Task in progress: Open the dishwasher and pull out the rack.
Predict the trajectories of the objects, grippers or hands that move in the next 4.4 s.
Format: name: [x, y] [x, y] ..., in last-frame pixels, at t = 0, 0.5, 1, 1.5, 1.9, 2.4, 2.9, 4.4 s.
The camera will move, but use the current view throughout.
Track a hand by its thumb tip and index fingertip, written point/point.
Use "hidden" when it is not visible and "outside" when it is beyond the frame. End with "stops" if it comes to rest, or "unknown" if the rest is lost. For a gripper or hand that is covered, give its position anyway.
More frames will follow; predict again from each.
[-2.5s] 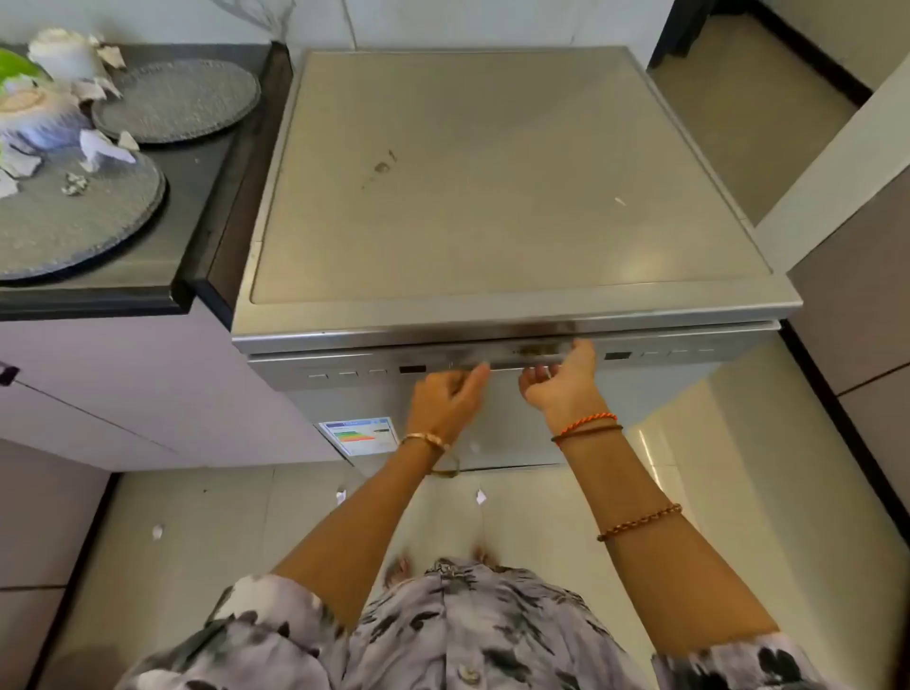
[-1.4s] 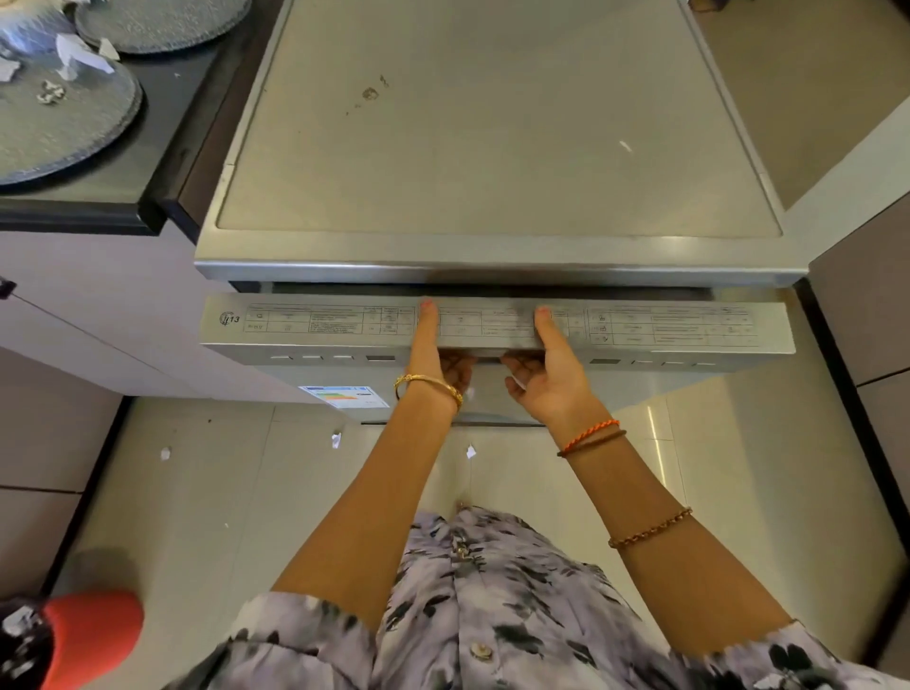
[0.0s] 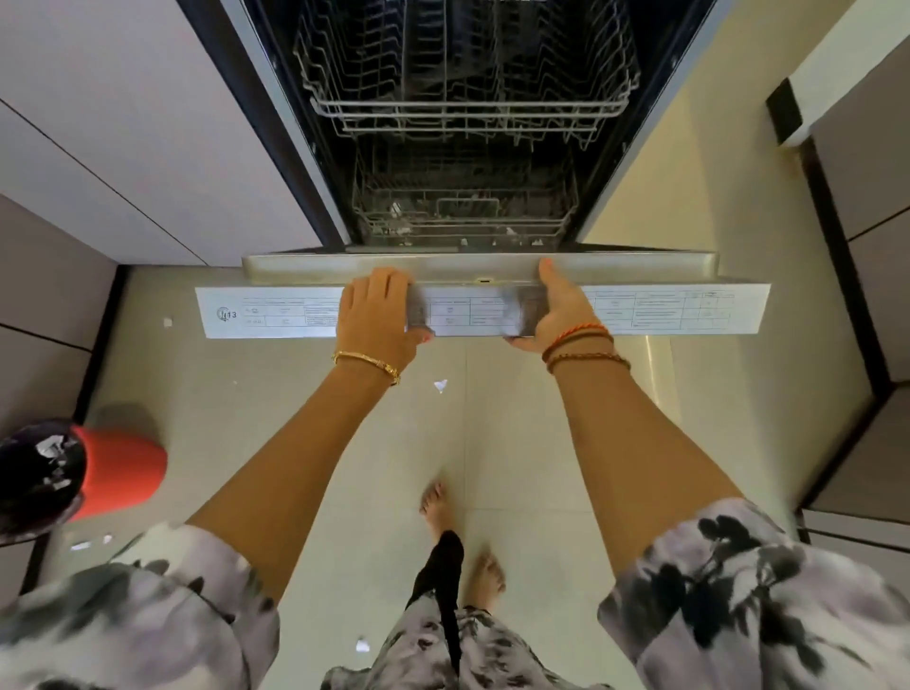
steel dishwasher door: [481, 282] [474, 342] [467, 376] [470, 385] [472, 381] [453, 383] stops
grey wire upper dishwasher rack: [466, 57] [466, 57] [466, 57] [466, 57] [466, 57] [466, 57] [466, 57] [441, 114]
left hand: [431, 324]/[405, 272] [433, 445]/[410, 400] [414, 582]/[419, 515] [415, 592]/[421, 524] [421, 543]/[431, 499] [421, 455]/[425, 452] [238, 344]/[240, 360] [352, 135]/[365, 111]
right hand: [526, 254]/[529, 292] [522, 390]/[519, 409] [503, 505]/[503, 506] [492, 509]/[501, 508] [493, 507]/[507, 512] [497, 435]/[499, 435] [311, 306]/[291, 318] [393, 117]/[409, 97]

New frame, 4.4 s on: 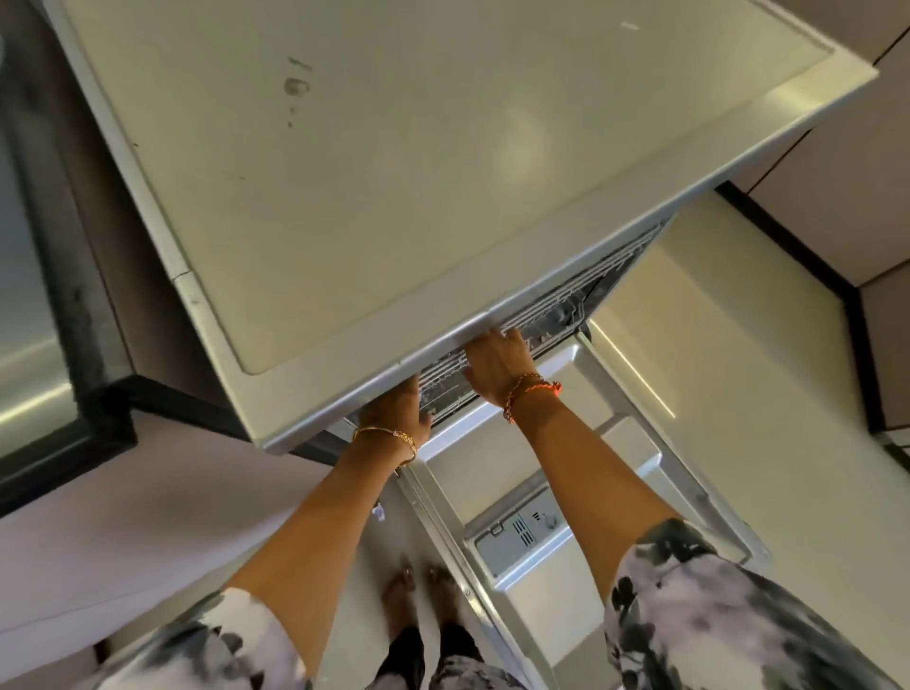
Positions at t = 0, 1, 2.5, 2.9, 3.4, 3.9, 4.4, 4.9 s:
grey wire upper dishwasher rack: [519, 334] [530, 356] [521, 334] [531, 361] [545, 369] [554, 380] [557, 381] [557, 363]
left hand: [430, 405]/[416, 365] [530, 551]/[526, 553] [521, 555]/[520, 532] [551, 610]/[546, 592] [551, 638]/[557, 654] [573, 673]/[560, 653] [599, 678]/[592, 641] [613, 671]/[616, 598]
right hand: [463, 361]/[458, 326] [570, 511]/[576, 473] [621, 450]/[619, 439] [643, 483]/[645, 476] [650, 533]/[651, 508] [686, 556]/[692, 527] [701, 565]/[704, 554] [762, 606]/[754, 583]

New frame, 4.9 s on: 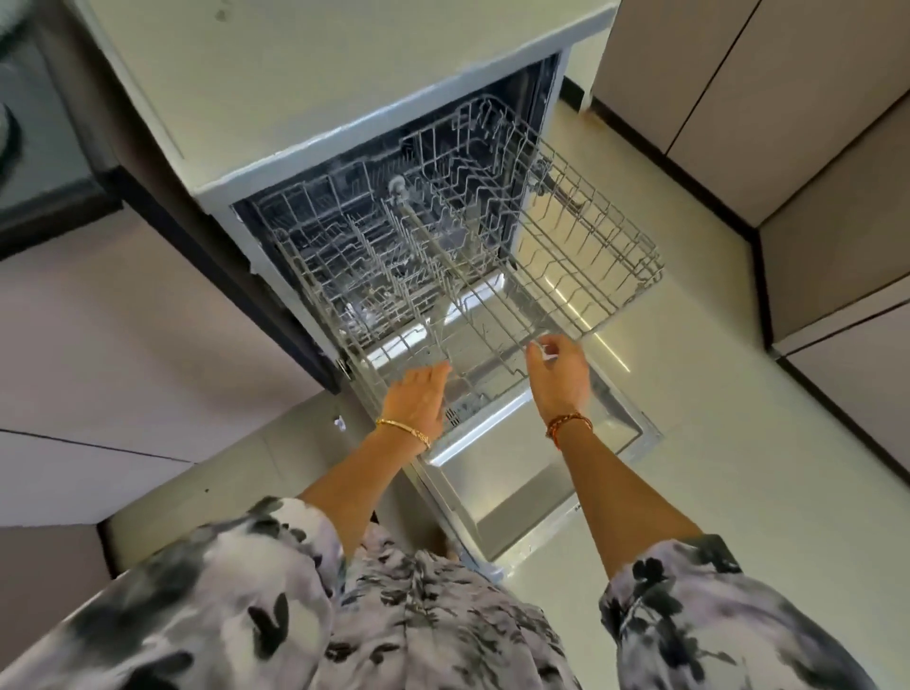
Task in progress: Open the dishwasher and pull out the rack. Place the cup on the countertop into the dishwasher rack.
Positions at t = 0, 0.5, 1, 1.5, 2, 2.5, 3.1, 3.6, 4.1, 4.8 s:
small white cup: hidden hidden outside outside outside outside outside outside outside [27, 31]
white cup with pink print: hidden hidden outside outside outside outside outside outside outside [116, 11]
left hand: [444, 395]/[449, 353] [149, 235]/[101, 199] outside outside outside outside outside outside outside [47, 58]/outside
right hand: [532, 341]/[538, 339] [212, 111]/[216, 131] outside outside outside outside outside outside outside [48, 12]/outside

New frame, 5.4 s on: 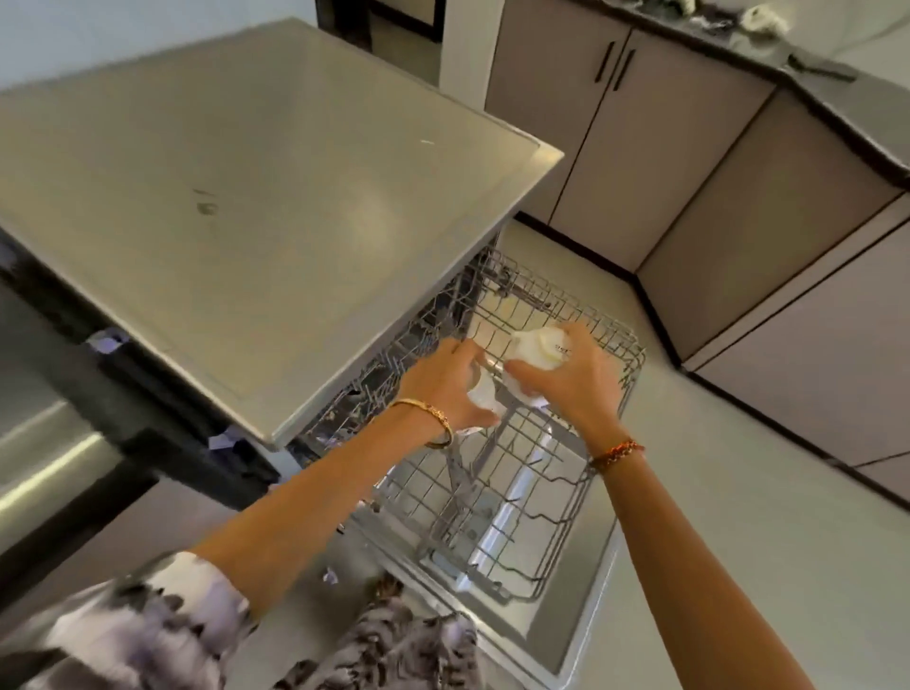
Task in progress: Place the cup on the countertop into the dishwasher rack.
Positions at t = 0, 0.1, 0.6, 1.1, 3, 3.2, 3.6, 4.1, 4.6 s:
small white cup: [478, 394] [474, 394] [401, 401] [357, 404] hidden hidden hidden [334, 381] [343, 385]
white cup with pink print: [537, 360] [529, 357] [458, 370] [406, 359] [357, 417] [359, 420] [362, 421] [365, 418] [380, 405]
left hand: [503, 421]/[486, 358] [498, 413]/[475, 357] [423, 414]/[391, 382] [373, 417]/[343, 383] unknown
right hand: [505, 360]/[547, 325] [496, 360]/[535, 324] [437, 377]/[459, 347] [387, 373]/[402, 337] [351, 441]/[345, 397] [355, 444]/[344, 395] [359, 441]/[349, 387] [366, 442]/[360, 384] [442, 445]/[423, 415]

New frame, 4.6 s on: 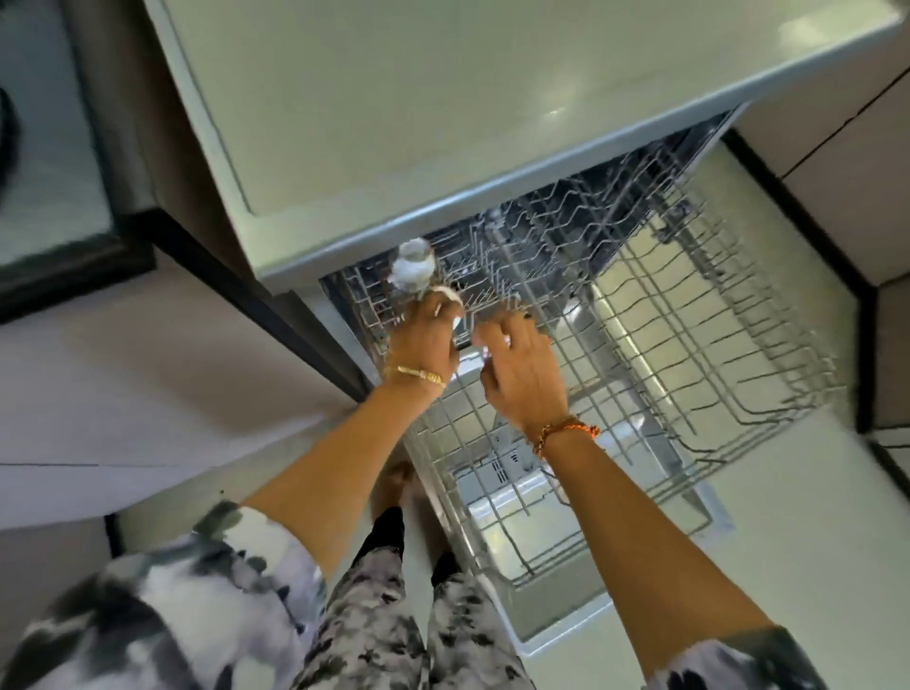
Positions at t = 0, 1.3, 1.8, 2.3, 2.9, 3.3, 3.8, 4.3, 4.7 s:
white ceramic cup: hidden hidden hidden hidden outside hidden outside outside [307, 302]
white cup with black lettering: hidden outside outside outside outside hidden outside outside [473, 310]
right hand: [490, 379]/[480, 335] outside outside unknown

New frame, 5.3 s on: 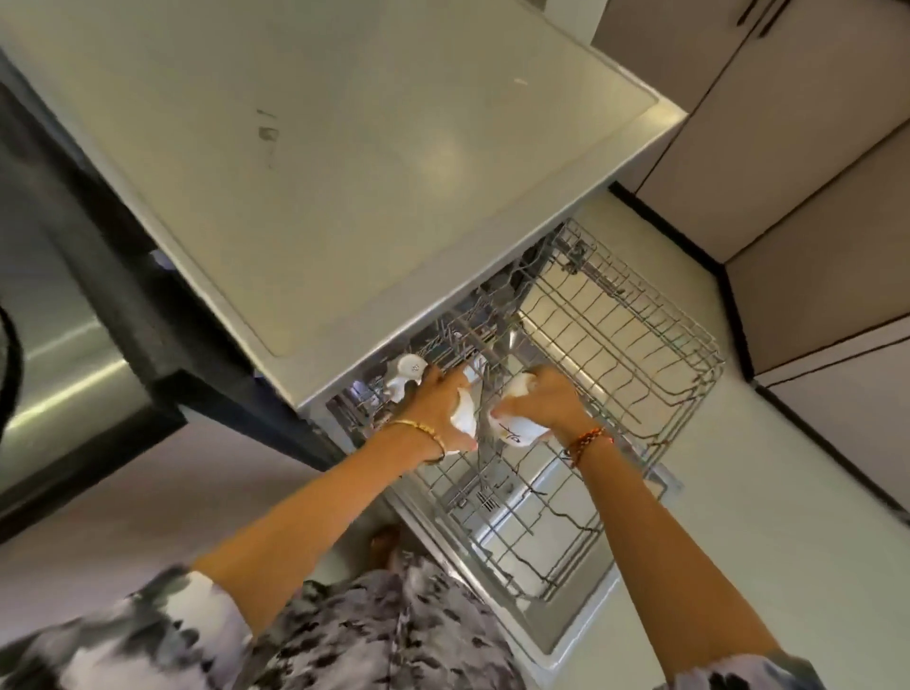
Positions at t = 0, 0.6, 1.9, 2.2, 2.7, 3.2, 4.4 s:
white ceramic cup: [458, 415] [432, 425] [435, 407] [434, 409] [437, 410] [442, 409] hidden
white cup with black lettering: [520, 410] [489, 412] [462, 445] [454, 453] [455, 454] [447, 463] [393, 666]
left hand: [471, 447]/[468, 384] [439, 447]/[438, 406] [428, 424]/[429, 380] [423, 426]/[429, 398] [419, 426]/[430, 404] [434, 428]/[441, 413] outside
right hand: [487, 408]/[518, 376] [473, 420]/[488, 378] [456, 467]/[452, 414] [445, 474]/[455, 419] [441, 484]/[459, 404] [452, 488]/[462, 417] outside

